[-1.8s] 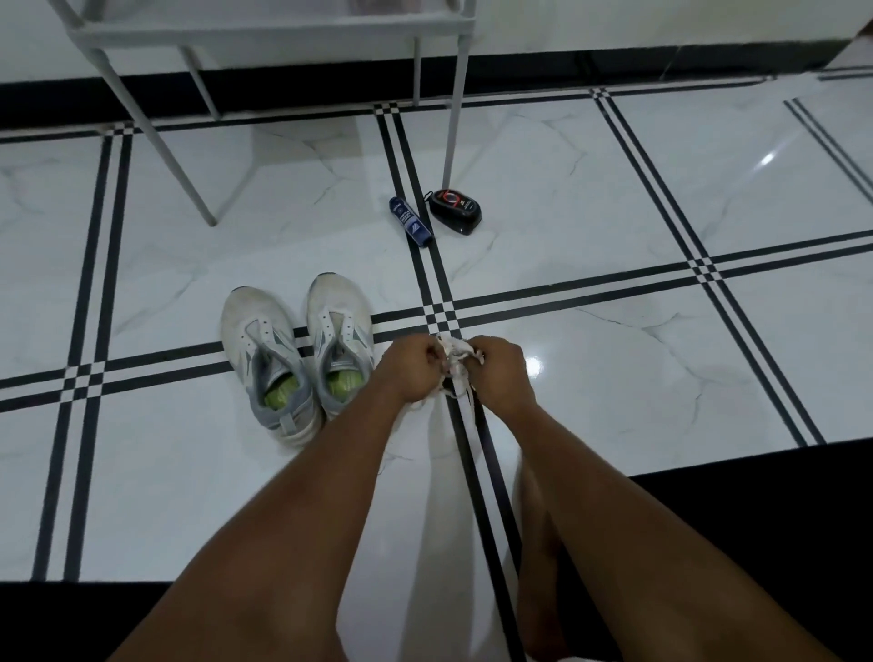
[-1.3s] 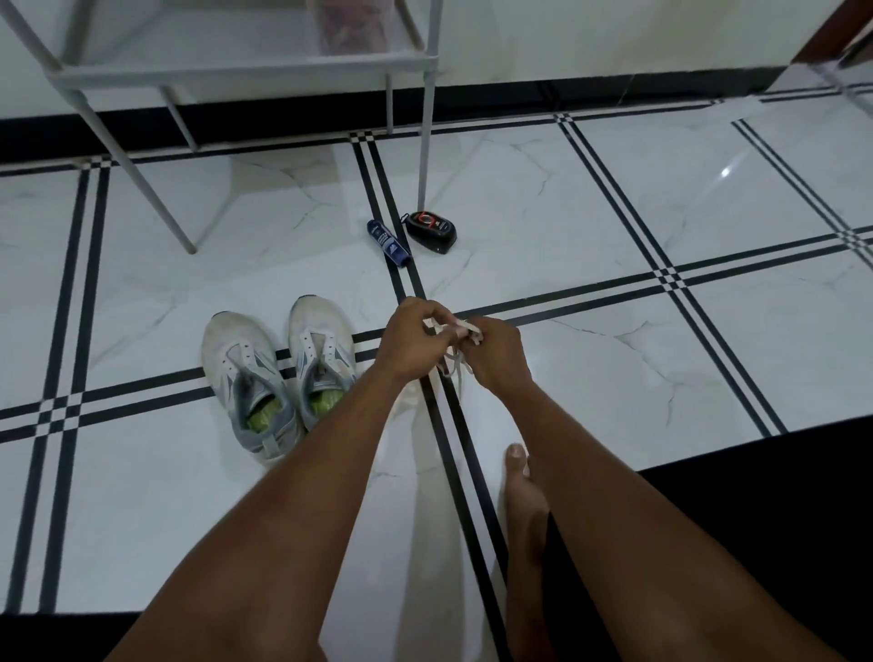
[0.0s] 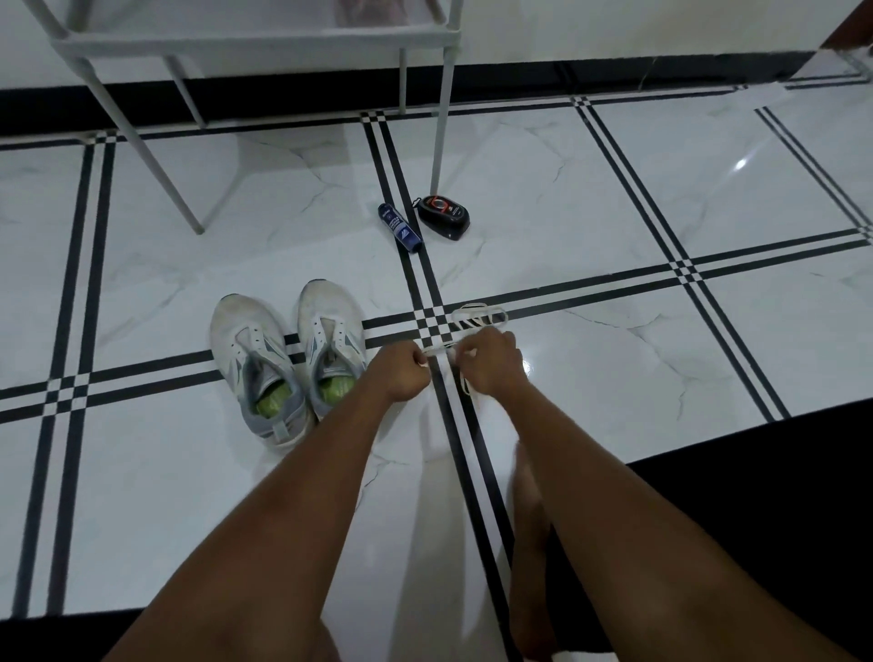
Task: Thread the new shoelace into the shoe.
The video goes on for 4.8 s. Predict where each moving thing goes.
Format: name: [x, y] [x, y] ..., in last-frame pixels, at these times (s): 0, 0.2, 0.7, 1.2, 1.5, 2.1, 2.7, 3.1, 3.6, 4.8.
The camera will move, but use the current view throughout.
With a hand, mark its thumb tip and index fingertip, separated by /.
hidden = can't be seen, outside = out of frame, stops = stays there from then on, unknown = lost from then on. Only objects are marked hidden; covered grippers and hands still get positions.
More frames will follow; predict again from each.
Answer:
white sneaker with green insole: [333, 351] [333, 351] [333, 351] [333, 351] [333, 351] [333, 351] [333, 351] [333, 351] [333, 351] [357, 425]
white shoelace: [447, 341] [466, 328] [451, 331] [423, 281] [399, 303] [382, 296] [391, 327] [396, 316] [390, 318] [421, 363]
white shoelace: [479, 325] [481, 351] [474, 338] stops
left hand: [428, 373]/[426, 365] [490, 352]/[465, 311] [453, 287]/[449, 307] [362, 280]/[358, 296] [382, 276]/[379, 298] [358, 282]/[354, 304] [364, 331]/[370, 342] [366, 306]/[372, 317] [384, 294]/[378, 317] [379, 400]/[352, 409]
right hand: [454, 357]/[458, 365] [460, 286]/[463, 294] [483, 241]/[488, 255] [488, 270]/[476, 300] [402, 288]/[395, 306] [398, 297]/[397, 316] [405, 318]/[414, 338] [419, 302]/[425, 329] [387, 316]/[387, 337] [397, 352]/[401, 360]

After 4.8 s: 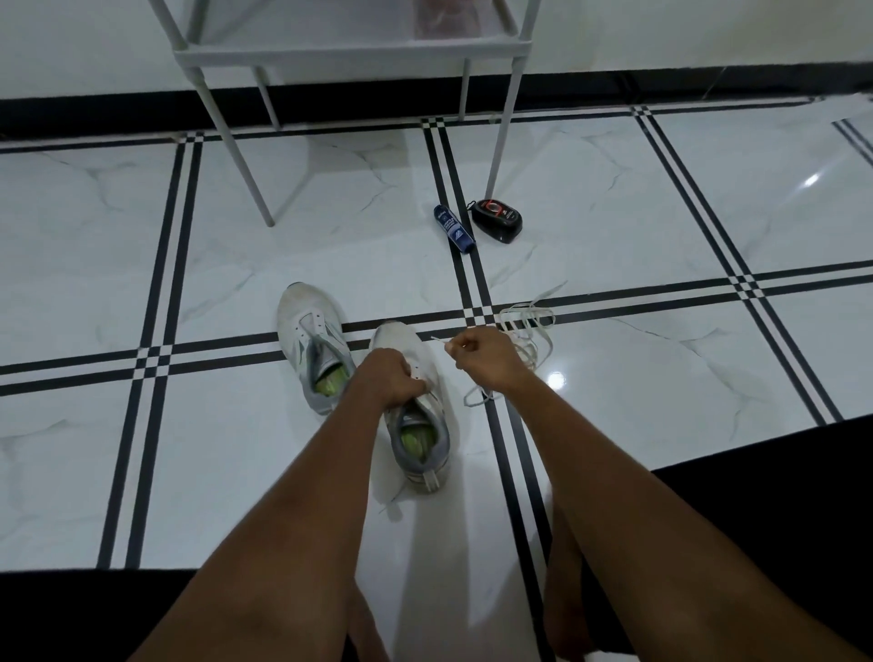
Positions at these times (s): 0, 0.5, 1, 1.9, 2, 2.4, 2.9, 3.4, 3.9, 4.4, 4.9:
white sneaker with green insole: [413, 407] [416, 408] [418, 409] [419, 410] [421, 409] [421, 408] [425, 404] [425, 396] stops
white shoelace: [471, 358] [476, 382] [469, 380] [482, 365] [488, 361] [490, 364] [442, 370] [418, 346] [427, 310] [479, 346] [427, 355]
left hand: [428, 389]/[402, 395] [428, 380]/[417, 383] [426, 386]/[419, 392] [411, 377]/[423, 383] [407, 375]/[421, 380] [404, 380]/[422, 376] [432, 367]/[431, 368] [368, 328]/[378, 323] [426, 301]/[425, 298] [435, 366]/[421, 350] [401, 358]/[415, 356]
right hand: [449, 345]/[451, 353] [450, 377]/[455, 385] [440, 366]/[440, 370] [439, 373]/[437, 378] [435, 375]/[427, 370] [422, 401]/[444, 396] [449, 387]/[447, 391] [458, 384]/[471, 397] [426, 304]/[427, 301] [514, 314]/[514, 316] [443, 377]/[431, 377]

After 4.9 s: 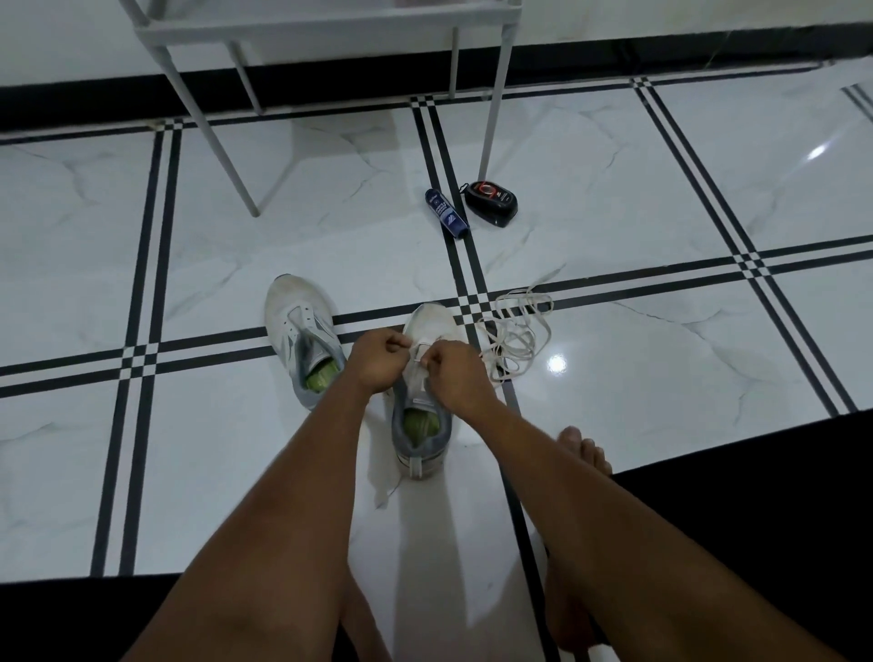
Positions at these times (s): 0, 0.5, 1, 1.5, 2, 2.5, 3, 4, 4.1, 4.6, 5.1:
white sneaker with green insole: [424, 392] [422, 392] [427, 393] [433, 389] [438, 391] [451, 390] [453, 389] [465, 389] [468, 391] [473, 407] [473, 407]
white shoelace: [420, 347] [418, 349] [419, 353] [413, 337] [413, 346] [427, 351] [426, 350] [396, 346] [395, 349] [436, 349] [443, 264]
left hand: [394, 351]/[409, 348] [398, 355]/[414, 348] [406, 359]/[416, 358] [377, 303]/[386, 306] [400, 326]/[404, 334] [427, 351]/[418, 354] [422, 340]/[407, 346] [378, 309]/[377, 284] [378, 308]/[381, 296] [424, 342]/[421, 350] [423, 212]/[438, 213]
right hand: [438, 369]/[426, 369] [429, 352]/[428, 362] [430, 353]/[426, 362] [421, 405]/[462, 361] [428, 385]/[454, 388] [439, 390]/[452, 390] [439, 389]/[453, 387] [438, 388]/[453, 387] [435, 388]/[450, 390] [461, 325]/[461, 345] [464, 187]/[446, 214]

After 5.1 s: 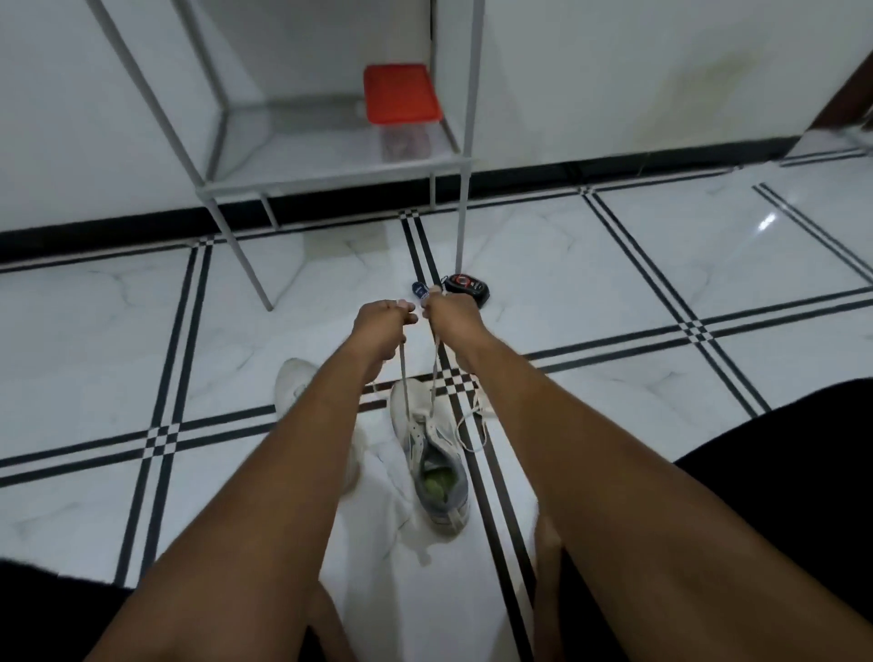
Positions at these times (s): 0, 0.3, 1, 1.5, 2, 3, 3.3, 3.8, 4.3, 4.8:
white sneaker with green insole: [430, 453] [430, 453] [430, 453] [430, 453] [430, 453] [430, 453] [430, 453] [412, 433] [417, 436] [412, 444]
white shoelace: [419, 348] [415, 285] [407, 178] [402, 160] [409, 163] [390, 358] [424, 380] [417, 422] [415, 427] [405, 419]
left hand: [401, 310]/[414, 310] [379, 177]/[402, 188] [384, 19]/[405, 46] outside outside [299, 215]/[298, 203] [402, 401]/[397, 416] [406, 441]/[408, 445] [409, 438]/[415, 434] [366, 394]/[375, 397]
right hand: [431, 291]/[419, 311] [440, 213]/[433, 220] [417, 41]/[401, 78] [406, 5]/[406, 17] outside/[405, 7] [467, 256]/[468, 268] [452, 379]/[443, 385] [432, 435]/[430, 442] [422, 432]/[422, 439] [419, 455]/[443, 445]

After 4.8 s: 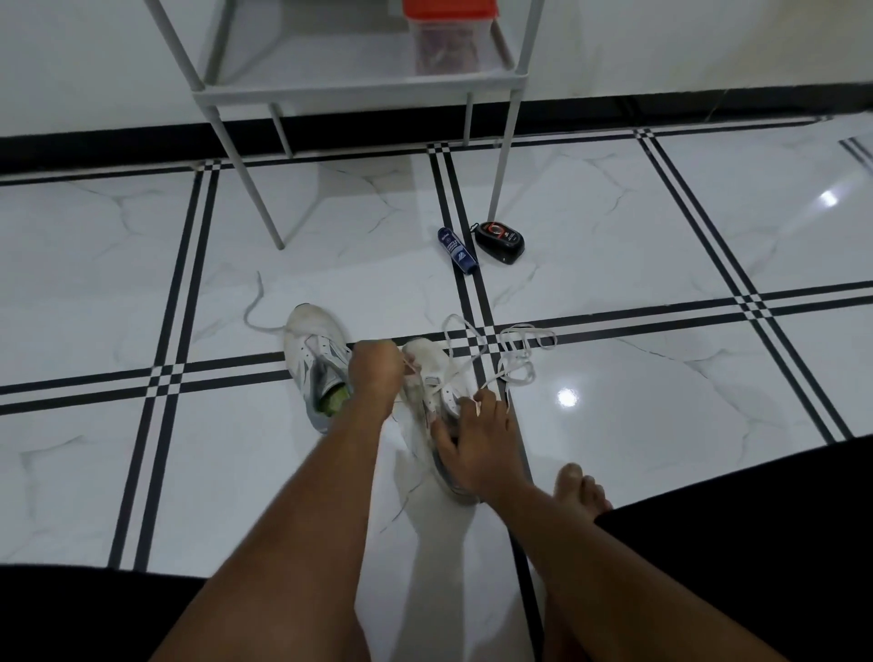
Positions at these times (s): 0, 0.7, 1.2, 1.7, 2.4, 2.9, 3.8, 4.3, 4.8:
white shoelace: [426, 377] [433, 391] [429, 389] [409, 383] [440, 394] [447, 392] [446, 388] [472, 362] [445, 384]
left hand: [383, 347]/[394, 350] [433, 392]/[420, 393] [425, 385]/[406, 399] [394, 365]/[376, 352] [434, 393]/[441, 395] [437, 394]/[436, 383] [435, 396]/[441, 384] [417, 412]/[409, 419] [415, 415]/[410, 416]
right hand: [439, 418]/[464, 408] [432, 418]/[452, 421] [431, 424]/[452, 423] [432, 419]/[448, 419] [457, 405]/[457, 416] [472, 415]/[470, 424] [454, 393]/[451, 406] [517, 304]/[509, 309] [444, 391]/[445, 399]

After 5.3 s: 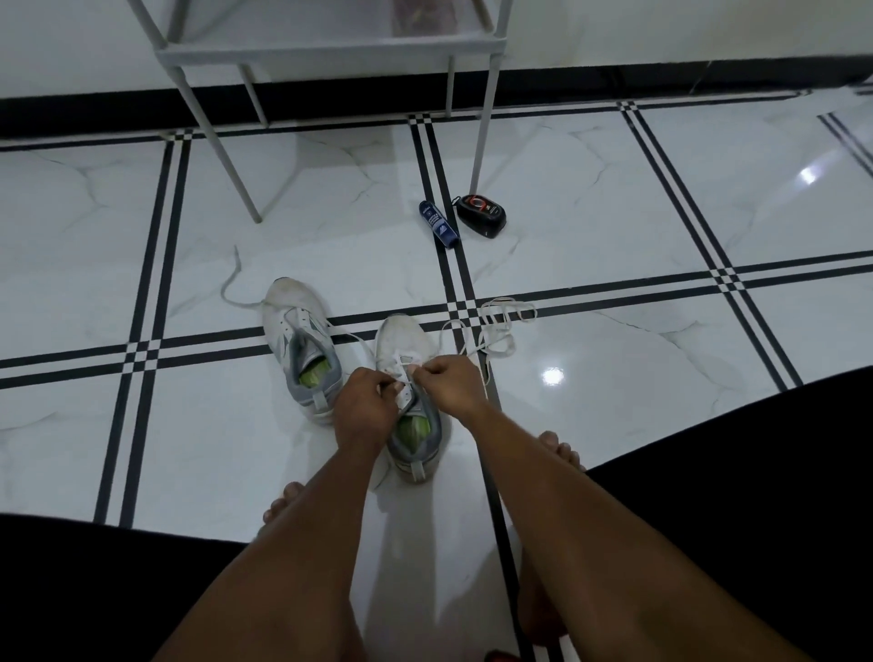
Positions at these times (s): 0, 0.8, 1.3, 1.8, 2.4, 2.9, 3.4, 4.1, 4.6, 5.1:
white sneaker with green insole: [411, 399] [424, 396] [424, 396] [424, 396] [416, 386] [412, 385] [407, 386] stops
white shoelace: [411, 367] [426, 309] [425, 281] [444, 290] [436, 330] [406, 360] stops
left hand: [396, 384]/[389, 385] [368, 265]/[434, 299] [396, 248]/[413, 253] [439, 282]/[447, 292] [419, 378]/[410, 378] [392, 392]/[399, 377] [392, 391]/[399, 378] [390, 392]/[399, 378] [391, 395]/[403, 378] [392, 394]/[399, 392]
right hand: [416, 370]/[429, 394] [413, 250]/[407, 267] [460, 308]/[458, 318] [456, 243]/[440, 260] [442, 308]/[440, 310] [413, 369]/[412, 373] [414, 372]/[422, 374] [413, 376]/[420, 377] [408, 380]/[420, 383] [409, 384]/[411, 371]

